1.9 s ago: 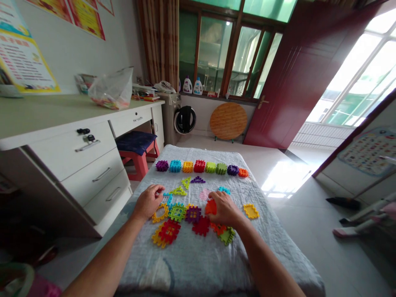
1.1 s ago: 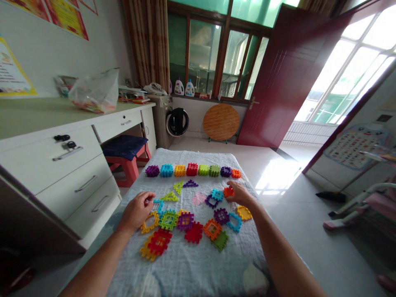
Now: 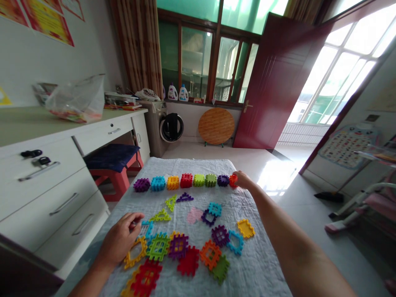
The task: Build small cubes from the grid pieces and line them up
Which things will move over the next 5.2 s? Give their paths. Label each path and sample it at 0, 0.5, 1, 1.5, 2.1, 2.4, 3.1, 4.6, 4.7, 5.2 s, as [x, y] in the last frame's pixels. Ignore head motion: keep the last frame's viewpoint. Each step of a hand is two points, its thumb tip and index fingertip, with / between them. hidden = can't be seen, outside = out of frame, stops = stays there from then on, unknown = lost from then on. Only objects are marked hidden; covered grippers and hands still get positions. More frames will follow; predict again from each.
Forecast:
dark purple frame tile: [209, 217] [209, 217] [209, 217] [209, 217] [209, 217] [209, 217] [209, 217] [207, 216] [207, 213] [199, 217]
right hand: [236, 184]/[233, 178] [237, 184]/[233, 175] [235, 185]/[232, 174] [229, 199]/[226, 188] [236, 188]/[234, 183] [237, 195]/[235, 193] [216, 212]/[216, 203] [211, 226]/[208, 222] [212, 221]/[207, 219] [208, 212]/[206, 208]

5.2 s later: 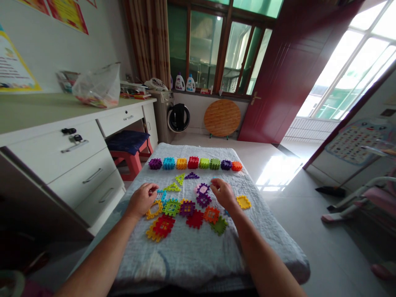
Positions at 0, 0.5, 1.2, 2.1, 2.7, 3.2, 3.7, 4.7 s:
light blue frame tile: [226, 213] [234, 208] [226, 195] [216, 180] [214, 180] [195, 180] [191, 183] [169, 157]
light blue window tile: [216, 182] [216, 182] [216, 182] [215, 183] [215, 183] [196, 183] [191, 187] [170, 160]
left hand: [155, 191]/[158, 189] [156, 191]/[159, 189] [156, 190]/[159, 188] [156, 190]/[159, 189] [156, 190]/[159, 187] [164, 185]/[167, 179] [190, 193]/[196, 179] [167, 163]/[169, 156]
right hand: [212, 186]/[210, 183] [232, 214]/[231, 204] [227, 203]/[222, 188] [216, 186]/[215, 176] [215, 187]/[215, 174] [197, 189]/[195, 171] [212, 180]/[212, 171] [213, 182]/[212, 175]

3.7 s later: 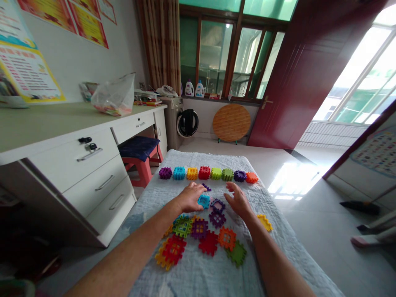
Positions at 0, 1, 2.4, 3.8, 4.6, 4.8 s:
light blue frame tile: [204, 200] [180, 167] [181, 168] [179, 170] hidden hidden
light blue window tile: [204, 202] [180, 170] [181, 170] hidden hidden hidden
light blue frame tile: [171, 211] [171, 211] [171, 211] [164, 188] [181, 168] [181, 168]
left hand: [202, 209]/[208, 193] [178, 173]/[180, 165] [177, 176]/[180, 160] [163, 195]/[168, 182] [176, 172]/[181, 161] [178, 175]/[182, 164]

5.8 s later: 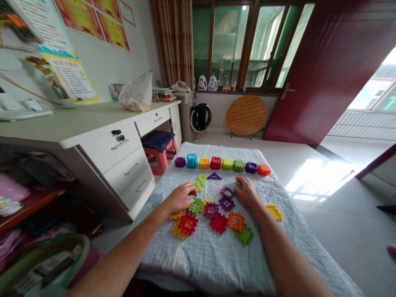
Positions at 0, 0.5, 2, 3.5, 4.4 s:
lime green window tile: [196, 205] [197, 204] hidden [187, 191] [187, 191]
light blue square tile: hidden hidden [200, 197] [194, 157] [193, 156]
left hand: [192, 201]/[196, 199] [197, 214]/[201, 200] [201, 191]/[208, 191] [189, 161]/[194, 153] [188, 159]/[195, 151]

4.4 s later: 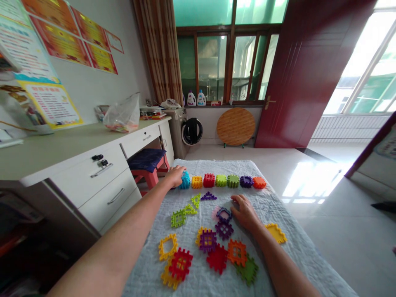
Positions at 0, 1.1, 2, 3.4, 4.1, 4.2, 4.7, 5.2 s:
dark purple frame tile: [224, 214] [224, 214] [232, 205] [246, 178] stops
left hand: [179, 180]/[187, 170] [167, 209]/[169, 205] stops
right hand: [233, 207]/[230, 199] [234, 211]/[226, 199] [233, 212]/[229, 198] [249, 183]/[243, 171] [248, 185]/[243, 171] [248, 185]/[242, 171] [249, 182]/[246, 169] [223, 225]/[222, 218]

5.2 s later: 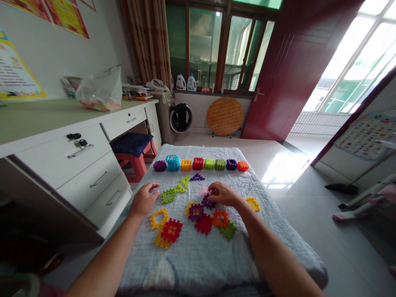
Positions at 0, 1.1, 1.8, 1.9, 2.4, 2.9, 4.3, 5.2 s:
purple window tile: [209, 201] [211, 192] [211, 191] [211, 191] [211, 191] [211, 191] hidden [205, 196]
purple window tile: [196, 212] [196, 212] [197, 210] [197, 208] [207, 193] [221, 182] [206, 190] [206, 190]
right hand: [210, 199]/[209, 194] [208, 195]/[209, 189] [194, 225]/[193, 206] [195, 219]/[194, 206] [210, 188]/[209, 192] [226, 177]/[223, 177] [208, 198]/[203, 181] [208, 198]/[204, 181]

